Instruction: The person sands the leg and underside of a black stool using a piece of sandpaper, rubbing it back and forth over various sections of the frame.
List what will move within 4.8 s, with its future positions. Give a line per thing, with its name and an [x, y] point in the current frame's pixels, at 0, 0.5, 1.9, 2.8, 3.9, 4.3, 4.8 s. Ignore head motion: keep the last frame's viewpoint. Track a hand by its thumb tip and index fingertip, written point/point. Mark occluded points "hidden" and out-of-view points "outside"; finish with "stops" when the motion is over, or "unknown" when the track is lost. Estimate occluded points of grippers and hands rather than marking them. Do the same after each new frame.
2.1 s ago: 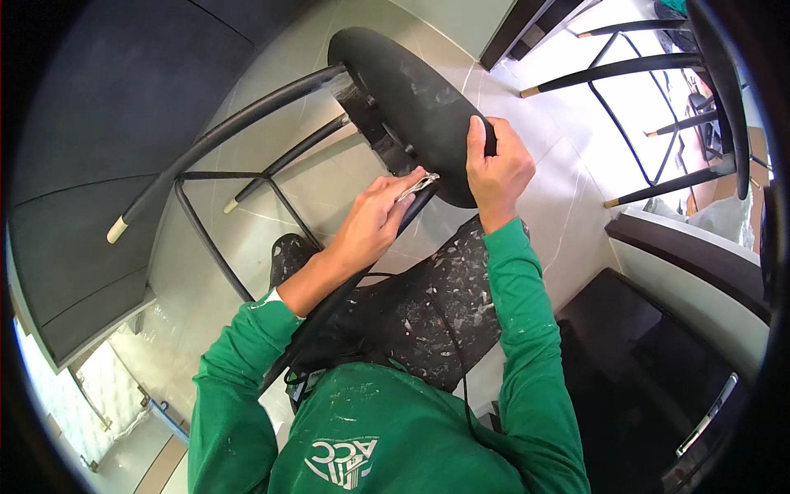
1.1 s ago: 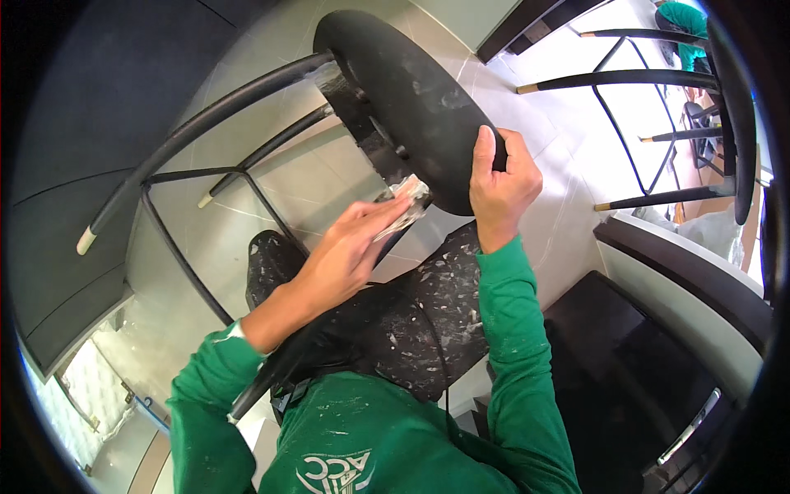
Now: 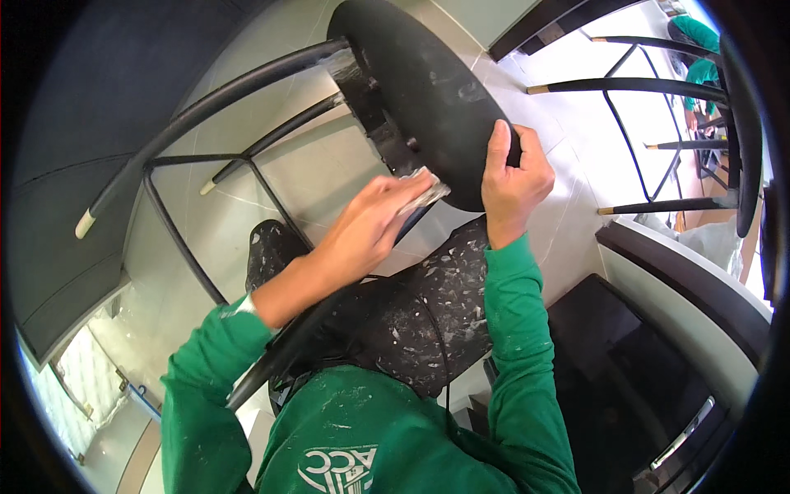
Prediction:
folded piece of sandpaper: [425, 194] [356, 173] [402, 178] [389, 194] [413, 187] [401, 201] [344, 191]
left hand: [405, 212]/[432, 177] [355, 191]/[359, 163] [412, 184]/[409, 176] [408, 194]/[406, 181] [405, 198]/[418, 177] [406, 204]/[414, 186] [356, 203]/[361, 183]

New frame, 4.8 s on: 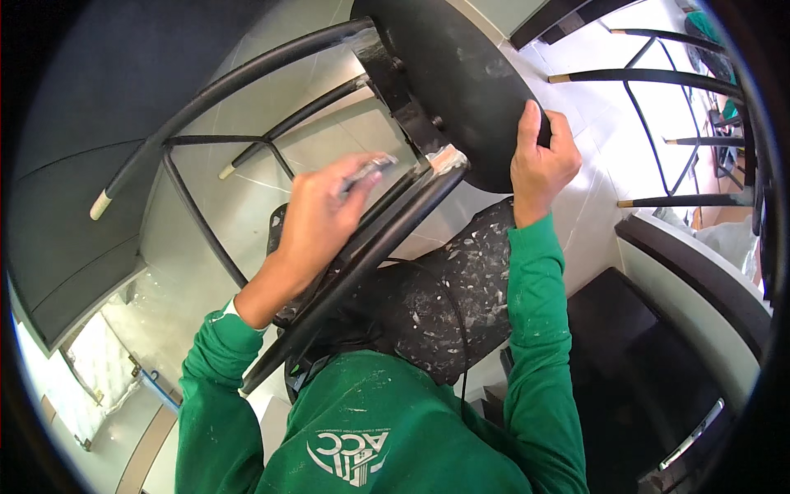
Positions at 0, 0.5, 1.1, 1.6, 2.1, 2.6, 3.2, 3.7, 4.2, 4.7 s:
folded piece of sandpaper: [367, 172] [367, 158] [443, 169] [423, 147] [424, 139] [440, 125] [433, 125] [423, 143] [431, 126] [418, 145]
left hand: [379, 183]/[384, 163] [364, 166]/[369, 135] [423, 185]/[428, 161] [432, 153]/[429, 149] [445, 153]/[437, 152] [453, 145]/[434, 142] [450, 145]/[431, 145] [439, 152]/[425, 149] [448, 144]/[433, 143] [442, 157]/[424, 152]

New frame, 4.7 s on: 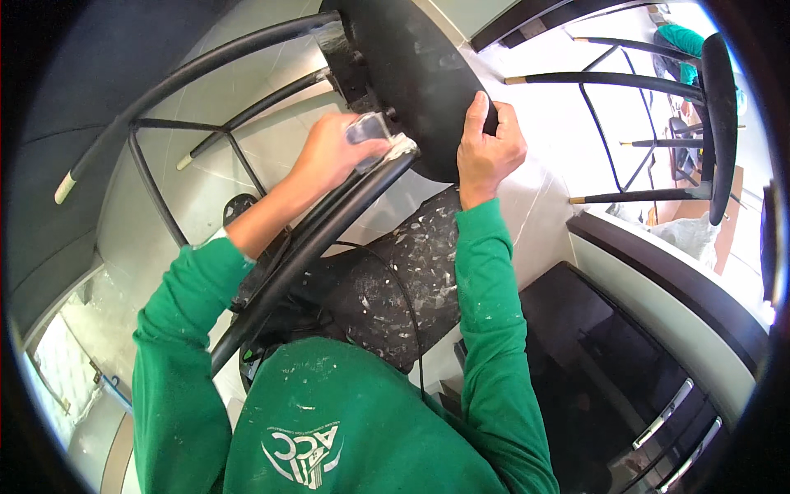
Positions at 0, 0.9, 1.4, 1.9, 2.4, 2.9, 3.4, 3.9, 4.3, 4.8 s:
folded piece of sandpaper: [368, 132] [374, 115] [361, 136] [379, 112] [366, 129] [379, 110] [361, 131] [374, 117] [378, 111] [366, 127]

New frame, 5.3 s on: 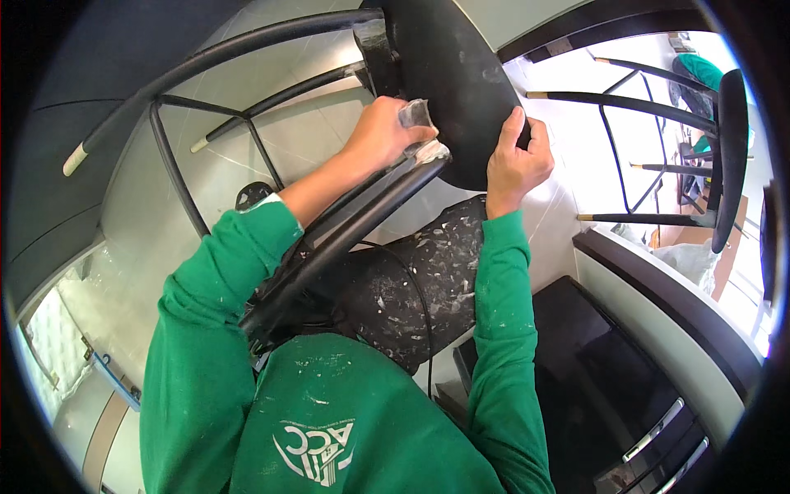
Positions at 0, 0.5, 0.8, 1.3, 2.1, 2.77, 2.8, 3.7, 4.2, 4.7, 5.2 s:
folded piece of sandpaper: [416, 116] [395, 120] [413, 117] [411, 126] [417, 134] [397, 135] [400, 136] [418, 128] [421, 112] [418, 125] [419, 118]
left hand: [431, 137]/[412, 135] [409, 131]/[402, 129] [427, 130]/[415, 125] [431, 142]/[418, 146] [427, 150]/[413, 143] [416, 150]/[403, 153] [418, 150]/[406, 152] [438, 148]/[416, 148] [437, 138]/[416, 136] [436, 147]/[416, 145] [439, 140]/[420, 143]

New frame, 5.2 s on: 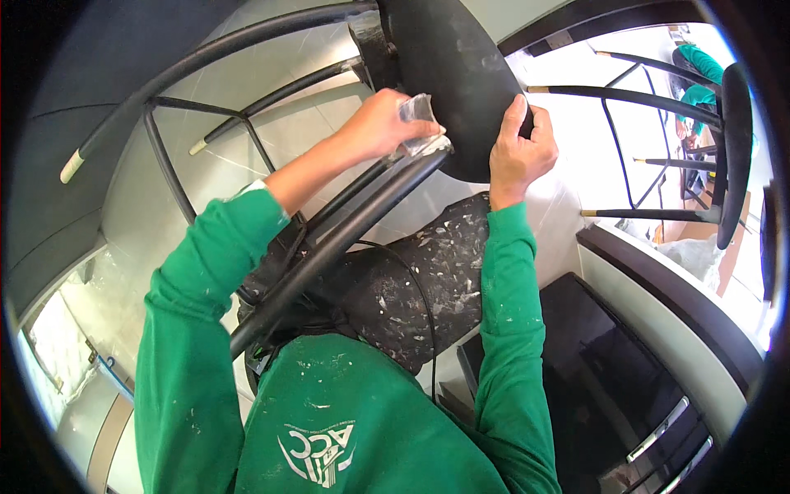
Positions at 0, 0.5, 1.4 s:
folded piece of sandpaper: [417, 114] [413, 121] [338, 160]
left hand: [438, 135]/[419, 139] [434, 136]/[412, 138] [341, 175]/[331, 168]

